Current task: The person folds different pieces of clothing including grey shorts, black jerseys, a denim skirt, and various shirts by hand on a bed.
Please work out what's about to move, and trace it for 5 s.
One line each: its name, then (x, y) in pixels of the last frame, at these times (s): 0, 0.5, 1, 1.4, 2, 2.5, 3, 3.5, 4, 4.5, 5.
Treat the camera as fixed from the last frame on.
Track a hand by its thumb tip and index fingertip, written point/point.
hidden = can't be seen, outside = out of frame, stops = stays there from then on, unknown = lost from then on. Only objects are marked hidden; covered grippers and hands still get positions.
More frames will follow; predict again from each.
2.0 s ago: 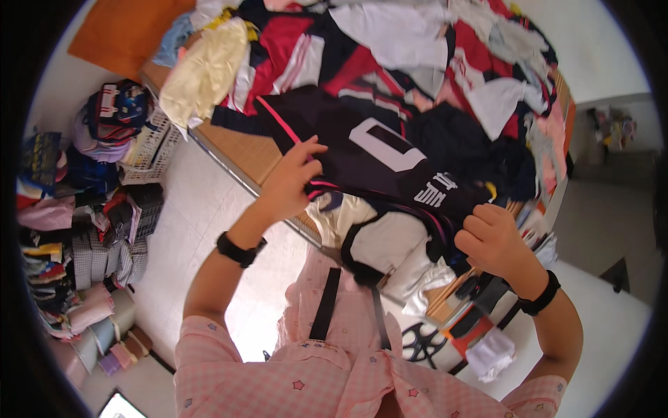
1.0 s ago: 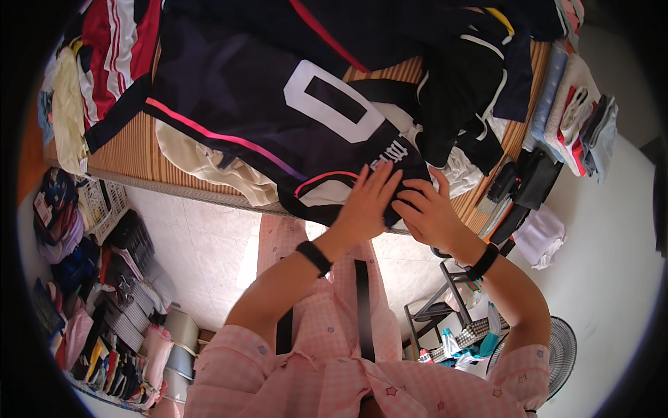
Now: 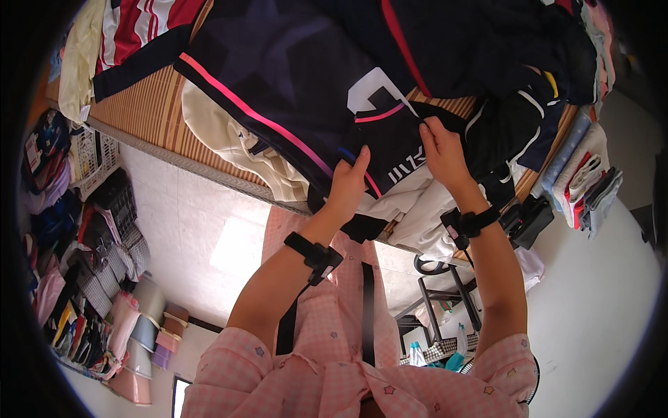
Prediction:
black numbered jersey with pink trim: (308, 99) (305, 90) (272, 83) (278, 77) (274, 68) (272, 66) (262, 57) (275, 49) (323, 106) (316, 107) (332, 105)
left hand: (364, 149)/(369, 153) (353, 157)/(345, 153) (210, 70)/(194, 72) (211, 69)/(198, 71) (204, 69)/(197, 66) (206, 68)/(199, 61) (196, 63)/(188, 59) (200, 119)/(185, 115) (302, 172)/(304, 155) (324, 18)/(308, 12) (322, 11)/(297, 10)
right hand: (421, 126)/(423, 131) (418, 124)/(429, 126) (293, 26)/(291, 14) outside outside outside outside outside (371, 79)/(374, 62) (402, 105)/(407, 97) (347, 160)/(358, 116)

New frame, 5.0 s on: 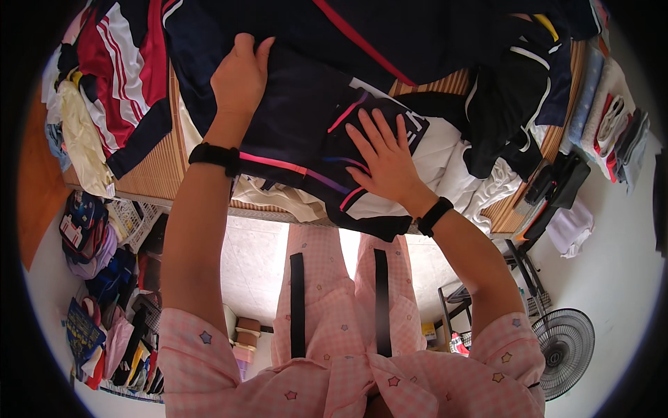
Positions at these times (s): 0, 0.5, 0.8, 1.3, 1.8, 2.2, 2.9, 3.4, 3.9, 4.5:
black numbered jersey with pink trim: (318, 125) (326, 130) (323, 125) (325, 123) (327, 123) (318, 125) (280, 118) (280, 117) (287, 115) (291, 107)
left hand: (272, 39)/(249, 48) (272, 50)/(246, 53) (337, 152)/(316, 146) (328, 143)/(323, 157) (336, 157)/(317, 157) (403, 176)/(389, 154) (265, 126)/(273, 115) (257, 114)/(235, 106) (259, 123)/(249, 121) (247, 104)/(241, 104)
right hand: (354, 169)/(349, 126) (371, 163)/(366, 127) (384, 110)/(386, 99) (375, 113)/(389, 110) (415, 121)/(427, 117) (412, 137)/(417, 145) (316, 72)/(310, 58) (283, 65)/(272, 42) (282, 57)/(275, 50) (348, 51)/(357, 54)

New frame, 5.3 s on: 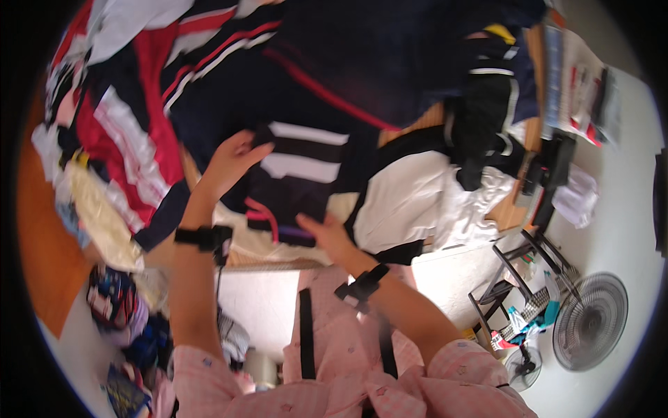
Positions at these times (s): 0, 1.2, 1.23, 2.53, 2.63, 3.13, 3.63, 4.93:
black numbered jersey with pink trim: (297, 178) (562, 185) (566, 181) (559, 161) stops
black shorts with white trim: (482, 120) (482, 120) (482, 120) (482, 120) (482, 120) (482, 120) (467, 127) (499, 210)
left hand: (264, 145)/(254, 152) (551, 187)/(548, 159) (554, 188)/(552, 159) (537, 176)/(540, 167) (543, 177)/(556, 163) (542, 169)/(553, 151) (442, 137)/(426, 137) (480, 263)/(478, 255)
right hand: (298, 216)/(295, 213) (574, 192)/(569, 180) (576, 188)/(572, 178) (567, 161)/(577, 158) (559, 167)/(569, 159) (549, 172)/(563, 164) (467, 109)/(473, 97) (506, 231)/(512, 217)

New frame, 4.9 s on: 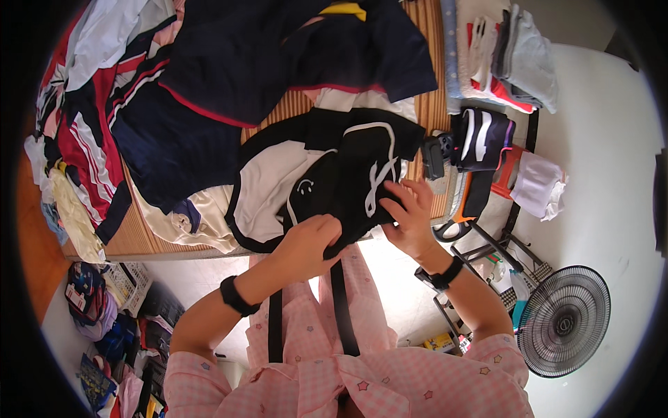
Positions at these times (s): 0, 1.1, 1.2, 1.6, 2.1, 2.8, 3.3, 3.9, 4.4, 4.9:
black shorts with white trim: (350, 188) (345, 230) (353, 233) (347, 248) (350, 382) (200, 336) (179, 222) (247, 180) stops
left hand: (344, 250)/(329, 238) (359, 297)/(377, 283) (361, 298)/(379, 286) (351, 328)/(367, 328) (331, 370)/(325, 386) (238, 351)/(213, 336) (184, 220)/(169, 194) (241, 220)/(243, 212) (236, 193)/(230, 197) (255, 182)/(248, 158)
right hand: (389, 217)/(384, 198) (409, 192)/(390, 180) (411, 186)/(395, 173) (431, 207)/(447, 172) (391, 355)/(370, 338) (266, 342)/(226, 300) (220, 232)/(182, 195) (295, 233)/(277, 216) (297, 233)/(286, 221) (289, 225)/(283, 221)

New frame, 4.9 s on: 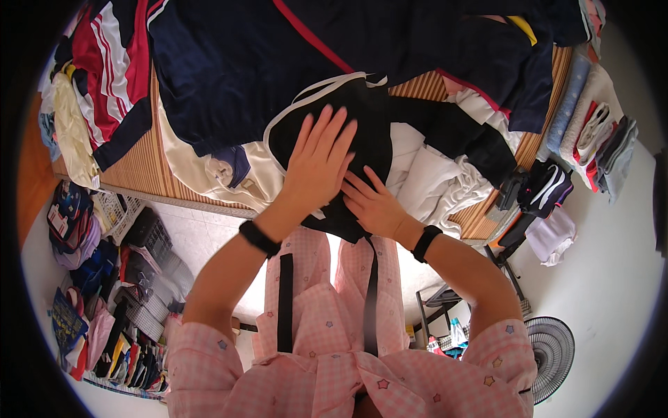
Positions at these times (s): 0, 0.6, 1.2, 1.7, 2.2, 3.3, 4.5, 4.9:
black shorts with white trim: (339, 152) (342, 158) (339, 144) (341, 149) (343, 151) (335, 115) (325, 113) (411, 113)
left hand: (345, 154)/(353, 124) (372, 97)/(380, 86) (378, 41)/(371, 39) (360, 85)/(376, 80) (362, 115)/(366, 81) (340, 158)/(344, 128) (290, 133)/(282, 122) (354, 136)/(347, 114)
right hand: (355, 208)/(349, 201) (350, 208)/(345, 203) (341, 207)/(341, 198) (341, 206)/(340, 197) (346, 217)/(343, 201) (356, 136)/(353, 104) (354, 119)/(368, 122) (448, 156)/(459, 149)

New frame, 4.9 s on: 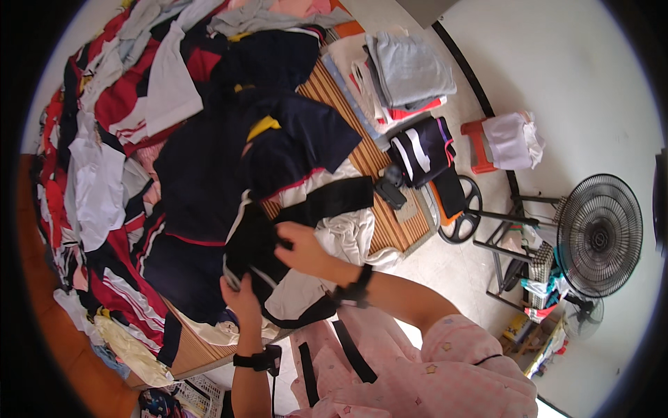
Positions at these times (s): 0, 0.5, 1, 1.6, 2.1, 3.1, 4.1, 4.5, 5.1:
black shorts with white trim: (250, 246) (423, 54) (411, 69) (414, 67) (414, 67) (414, 67) (414, 67) (414, 67) hidden
navy shorts with red trim: (230, 152) (230, 152) (230, 152) (230, 170) (222, 156) (218, 302) (234, 233) (253, 226) (147, 338)
left hand: (248, 272)/(239, 265) (390, 61)/(377, 61) (393, 74)/(372, 74) (210, 230)/(202, 244) (202, 217)/(190, 210) (194, 410)/(179, 400) (283, 411)/outside (257, 386)/(218, 395) unknown
right hand: (280, 246)/(282, 237) (449, 68)/(456, 68) (440, 73)/(452, 71) (255, 189)/(244, 176) (193, 207)/(205, 178) (262, 393)/(181, 390) (196, 353)/(114, 266) (233, 396)/(173, 325) unknown

